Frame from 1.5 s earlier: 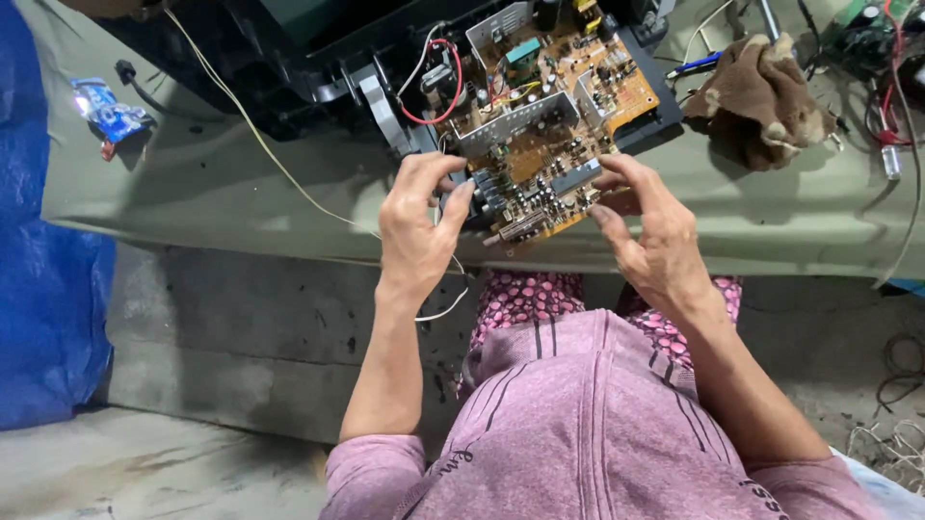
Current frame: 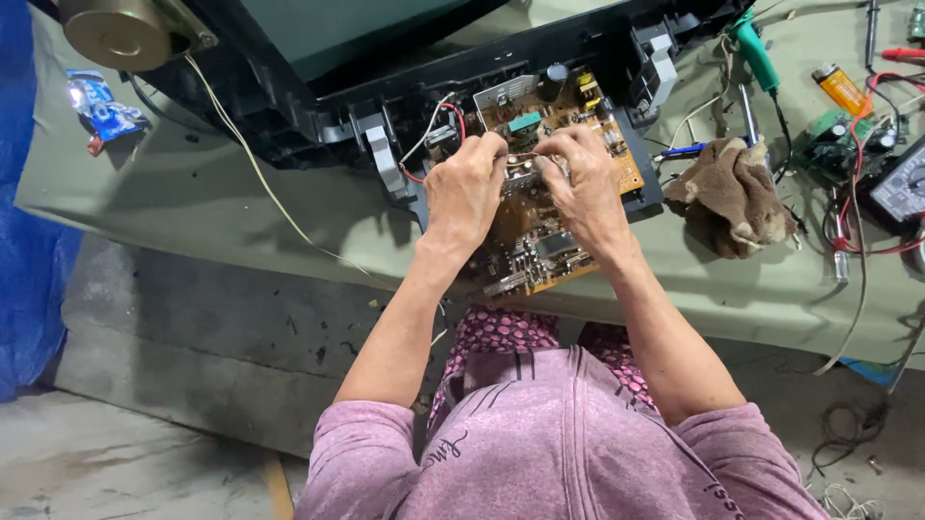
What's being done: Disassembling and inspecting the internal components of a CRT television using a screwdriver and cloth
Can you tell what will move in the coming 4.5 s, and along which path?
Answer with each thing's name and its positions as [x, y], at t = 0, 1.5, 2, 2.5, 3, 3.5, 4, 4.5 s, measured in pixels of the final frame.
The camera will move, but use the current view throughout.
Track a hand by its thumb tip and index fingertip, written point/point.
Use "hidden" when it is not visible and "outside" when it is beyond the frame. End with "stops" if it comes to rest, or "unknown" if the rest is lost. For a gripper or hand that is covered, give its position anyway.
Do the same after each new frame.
thin circuit board wire: [522, 156] [509, 152] [508, 155] [508, 156] [511, 153] [511, 150] [501, 154] [498, 154]
right hand: [543, 156]/[535, 156] [518, 154]/[515, 147] [516, 154]/[510, 149] [515, 156]/[509, 151] [518, 157]/[514, 152] [517, 150]/[511, 141] [506, 154]/[500, 148] [507, 146]/[500, 144]

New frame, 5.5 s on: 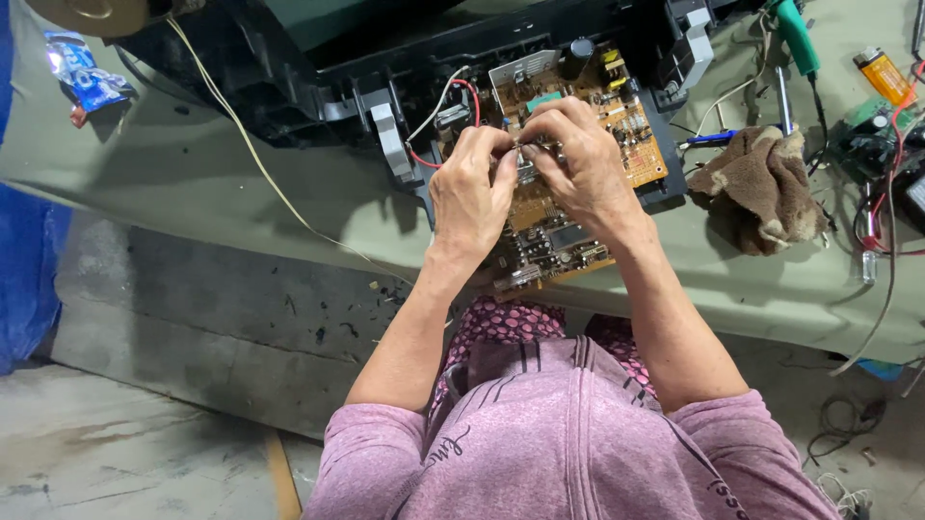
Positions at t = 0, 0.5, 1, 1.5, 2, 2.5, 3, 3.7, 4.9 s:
thin circuit board wire: [517, 144] [522, 142] [533, 138] [538, 138] [532, 137] [529, 138] [527, 142] [530, 141] [520, 146]
left hand: [510, 155]/[509, 147] [514, 151]/[514, 140] [522, 145]/[525, 145] [533, 149]/[537, 143] [528, 145]/[531, 144] [525, 148]/[528, 144] [515, 147]/[520, 154] [519, 143]/[522, 145] [512, 153]/[510, 143]
right hand: [529, 147]/[525, 137] [532, 140]/[528, 133] [547, 140]/[540, 118] [549, 122]/[539, 129] [543, 125]/[536, 129] [539, 129]/[535, 133] [541, 145]/[526, 134] [536, 140]/[533, 142] [530, 144]/[531, 138]

